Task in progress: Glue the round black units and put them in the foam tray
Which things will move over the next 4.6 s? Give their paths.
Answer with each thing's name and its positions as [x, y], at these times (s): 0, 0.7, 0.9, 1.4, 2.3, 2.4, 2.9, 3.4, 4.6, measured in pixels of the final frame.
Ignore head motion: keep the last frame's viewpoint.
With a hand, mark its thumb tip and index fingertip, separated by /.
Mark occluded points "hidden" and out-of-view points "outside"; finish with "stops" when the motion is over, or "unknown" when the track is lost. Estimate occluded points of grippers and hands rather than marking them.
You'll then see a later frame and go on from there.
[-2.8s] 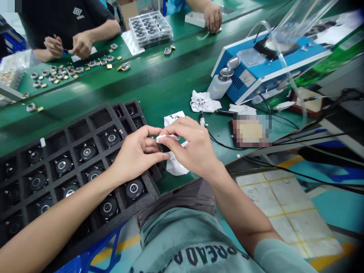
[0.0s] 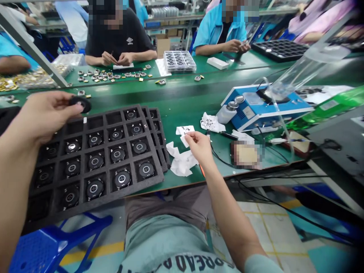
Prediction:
round black watch unit: [100, 128] [173, 135] [172, 136] [171, 136] [172, 138] [172, 136] [159, 123] [174, 119] [172, 120]
small folded white wipe: [185, 141] [194, 151] [194, 151] [194, 153] [191, 152] [192, 151] [184, 140] stops
right hand: [185, 135]/[184, 136] [181, 139]/[177, 138] [180, 138]/[176, 138] [178, 138]/[174, 140] [177, 139]/[176, 143] [179, 138]/[178, 144] [162, 161]/[164, 163] [259, 152]/[270, 145] [209, 142]/[212, 137]

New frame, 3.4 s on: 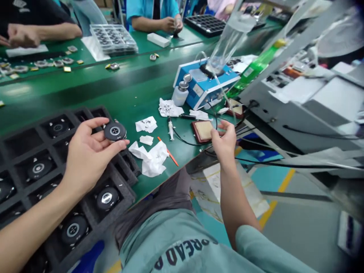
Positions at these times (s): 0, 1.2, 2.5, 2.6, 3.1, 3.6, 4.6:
round black watch unit: [115, 131] [116, 134] [119, 131] [122, 134] [123, 139] stops
glue syringe: [171, 129] [169, 127] [149, 70] [145, 86] [152, 113] [150, 114] [150, 116]
left hand: [129, 142]/[109, 123] [129, 144]/[112, 126] [123, 142]/[115, 126] [128, 143]/[117, 128] [130, 148]/[124, 131] stops
right hand: [213, 131]/[219, 123] [172, 135]/[173, 129] [166, 46]/[170, 42] [167, 35]/[161, 54] [181, 66]/[169, 112] [171, 70]/[169, 114] [172, 70]/[169, 115]

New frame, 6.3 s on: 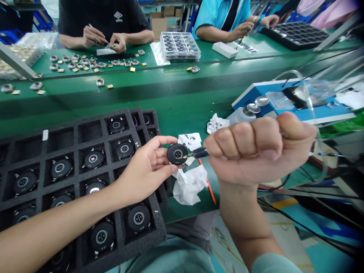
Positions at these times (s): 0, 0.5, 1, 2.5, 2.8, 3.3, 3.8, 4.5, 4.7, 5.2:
right hand: [318, 106]/[269, 157] [314, 119]/[272, 155] [315, 120]/[271, 154] [322, 119]/[269, 155] [318, 113]/[265, 154] [334, 117]/[266, 154] [336, 106]/[269, 152] [320, 107]/[266, 155] [318, 108]/[267, 154] [323, 118]/[266, 156]

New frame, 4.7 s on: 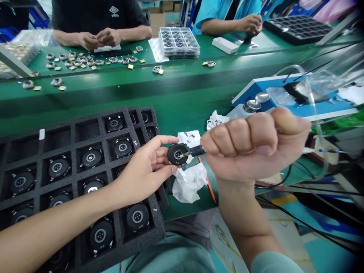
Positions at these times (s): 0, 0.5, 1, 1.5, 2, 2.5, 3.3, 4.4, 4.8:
round black watch unit: [178, 154] [176, 152] [175, 153] [175, 154] [177, 155] [178, 155] [176, 153] [184, 148] [225, 154]
glue syringe: [225, 143] [227, 142] [234, 139] [231, 138] [230, 138] [226, 138] [263, 113] [217, 143] [217, 143]
black cable with small light tip: hidden hidden hidden hidden hidden hidden [238, 178] [230, 169] [236, 168]
left hand: [180, 169]/[181, 145] [181, 167]/[178, 143] [180, 168]/[177, 144] [181, 169]/[178, 145] [183, 169]/[179, 145] [183, 170]/[181, 146] [184, 169]/[176, 143] [195, 169]/[181, 135] [245, 181]/[224, 139]
right hand: [317, 103]/[265, 152] [322, 113]/[264, 154] [289, 105]/[273, 147] [309, 112]/[271, 148] [338, 104]/[266, 148] [298, 108]/[261, 147] [348, 84]/[305, 108] [237, 171]/[236, 174] [246, 171]/[238, 171]

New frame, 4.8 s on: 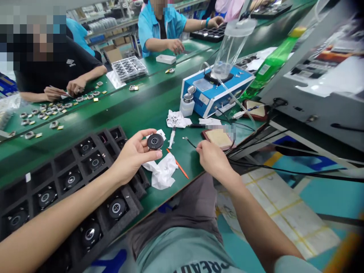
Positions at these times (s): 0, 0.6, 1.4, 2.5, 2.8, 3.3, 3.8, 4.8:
round black watch unit: [155, 141] [157, 147] [157, 148] [158, 148] [158, 148] [157, 148] stops
black cable with small light tip: [198, 149] [187, 153] [185, 155] [185, 155] [185, 155] [184, 155] [182, 155] [177, 153]
left hand: [165, 153]/[156, 132] [166, 159]/[161, 139] [167, 160]/[162, 139] [166, 161]/[162, 140] [165, 160]/[162, 139] [165, 160]/[162, 140] [163, 161]/[161, 141] [164, 157]/[160, 139]
right hand: [200, 148]/[198, 150] [185, 154]/[181, 153] [180, 154]/[178, 156] [180, 154]/[178, 156] [180, 154]/[178, 155] [179, 154]/[177, 156] [176, 154]/[174, 156] [173, 151]/[171, 154]

